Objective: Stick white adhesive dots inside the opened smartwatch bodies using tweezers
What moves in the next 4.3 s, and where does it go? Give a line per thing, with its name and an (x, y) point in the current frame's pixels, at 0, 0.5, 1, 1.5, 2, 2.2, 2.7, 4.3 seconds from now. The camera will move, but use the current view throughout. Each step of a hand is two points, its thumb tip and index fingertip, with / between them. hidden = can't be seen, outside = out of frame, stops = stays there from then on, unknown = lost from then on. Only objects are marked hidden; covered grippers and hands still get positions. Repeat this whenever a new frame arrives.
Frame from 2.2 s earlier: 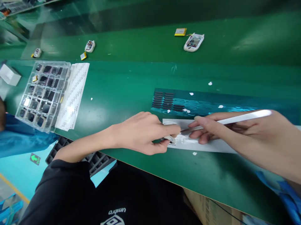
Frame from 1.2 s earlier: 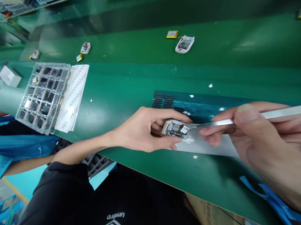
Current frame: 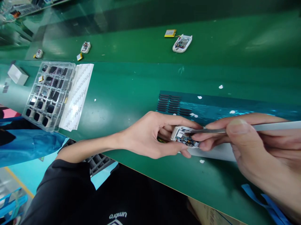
metal tweezers: (247, 129) (253, 116) (249, 118) (268, 119) (241, 160) (224, 165) (217, 165) hidden
opened white smartwatch body with battery: (185, 137) (181, 114) (184, 124) (184, 127) (167, 91) (172, 99) (166, 106) (151, 77)
left hand: (187, 148)/(202, 131) (178, 113)/(187, 107) (176, 121)/(178, 121) (178, 124)/(182, 126) (166, 86)/(166, 94) (181, 100)/(168, 101) (192, 101)/(159, 107) (162, 81)/(154, 77)
right hand: (219, 118)/(205, 136) (223, 114)/(210, 109) (207, 114)/(197, 118) (223, 108)/(209, 105) (216, 135)/(208, 121) (211, 139)/(200, 126) (207, 140)/(190, 127) unknown

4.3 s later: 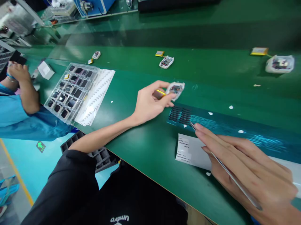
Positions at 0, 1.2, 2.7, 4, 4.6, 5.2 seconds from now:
metal tweezers: hidden (217, 170) (234, 173) (223, 172) (218, 175) (231, 172)
opened white smartwatch body with battery: (175, 91) hidden (124, 61) stops
opened white smartwatch body with battery: (166, 62) (155, 60) (202, 137) (192, 138) (192, 137) (197, 138)
left hand: (179, 94)/(172, 89) (151, 69)/(150, 62) (202, 138)/(215, 133) (194, 138)/(204, 138) (199, 137)/(204, 138) (199, 138)/(203, 137)

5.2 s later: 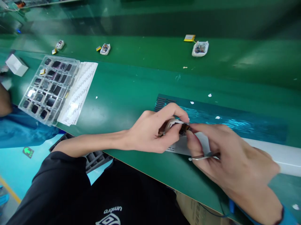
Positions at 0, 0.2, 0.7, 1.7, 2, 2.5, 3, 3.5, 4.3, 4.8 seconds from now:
metal tweezers: (206, 156) (227, 140) (219, 156) (201, 159) (197, 161) (226, 137) (258, 135) (227, 130) (209, 132) (245, 131)
opened white smartwatch body with battery: (175, 127) (178, 126) (179, 130) (176, 127) (176, 130) (177, 134) (181, 128) (162, 143) (162, 144) (169, 131)
left hand: (179, 127)/(183, 126) (184, 126)/(182, 122) (185, 126)/(191, 130) (177, 129)/(178, 121) (181, 132)/(178, 128) (184, 137)/(180, 133) (194, 132)/(187, 129) (163, 147)/(165, 151) (161, 145)/(163, 149) (178, 137)/(175, 133)
right hand: (190, 132)/(187, 120) (192, 128)/(193, 124) (198, 126)/(191, 125) (200, 135)/(193, 118) (189, 136)/(193, 120) (184, 129)/(183, 130) (231, 113)/(196, 132) (210, 109)/(191, 135) (193, 118)/(185, 139) (251, 109)/(214, 128)

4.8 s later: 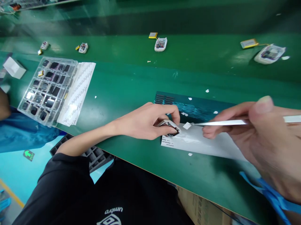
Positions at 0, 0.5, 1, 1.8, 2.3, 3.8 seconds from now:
metal tweezers: (245, 122) (239, 126) (240, 126) (241, 125) (241, 125) (252, 118)
opened white smartwatch body with battery: (169, 128) (183, 129) (184, 131) (184, 127) (185, 128) (169, 109)
left hand: (178, 133)/(175, 129) (189, 142)/(197, 128) (191, 143)/(201, 127) (189, 136)/(197, 121) (189, 139)/(199, 123) (173, 105)/(177, 107)
right hand: (250, 100)/(214, 122) (242, 103)/(210, 123) (231, 102)/(207, 124) (232, 102)/(207, 124) (235, 101)/(207, 121) (218, 107)/(209, 102)

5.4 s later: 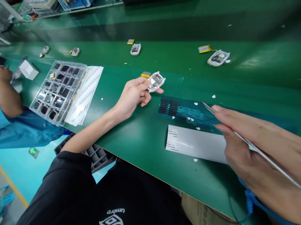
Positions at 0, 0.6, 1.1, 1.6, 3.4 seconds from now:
metal tweezers: (249, 144) (211, 155) (208, 156) hidden (241, 147)
opened white smartwatch body with battery: (156, 81) (171, 104) (172, 107) (175, 104) (123, 54)
opened white smartwatch body with battery: (135, 49) (135, 49) (135, 49) (135, 49) (182, 105)
left hand: (155, 80)/(159, 84) (178, 106)/(163, 109) (191, 110)/(162, 112) (191, 109)/(173, 105) (181, 103)/(192, 94)
right hand: (212, 132)/(220, 115) (198, 142)/(188, 129) (198, 146)/(186, 130) unknown

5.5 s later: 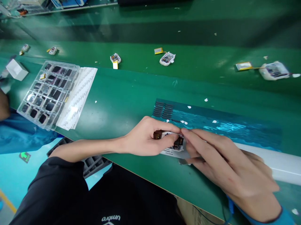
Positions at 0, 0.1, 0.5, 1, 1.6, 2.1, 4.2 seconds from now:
metal tweezers: (187, 161) (189, 160) (194, 153) (194, 149) (185, 156) (208, 137) (234, 133)
opened white smartwatch body with battery: (172, 141) (171, 139) (172, 139) (172, 138) (172, 139) (171, 139) (170, 129)
left hand: (179, 137)/(178, 146) (179, 135)/(182, 140) (177, 138)/(175, 131) (175, 136)/(173, 130) (179, 138)/(170, 136) (178, 139)/(170, 141) (178, 138)/(184, 131)

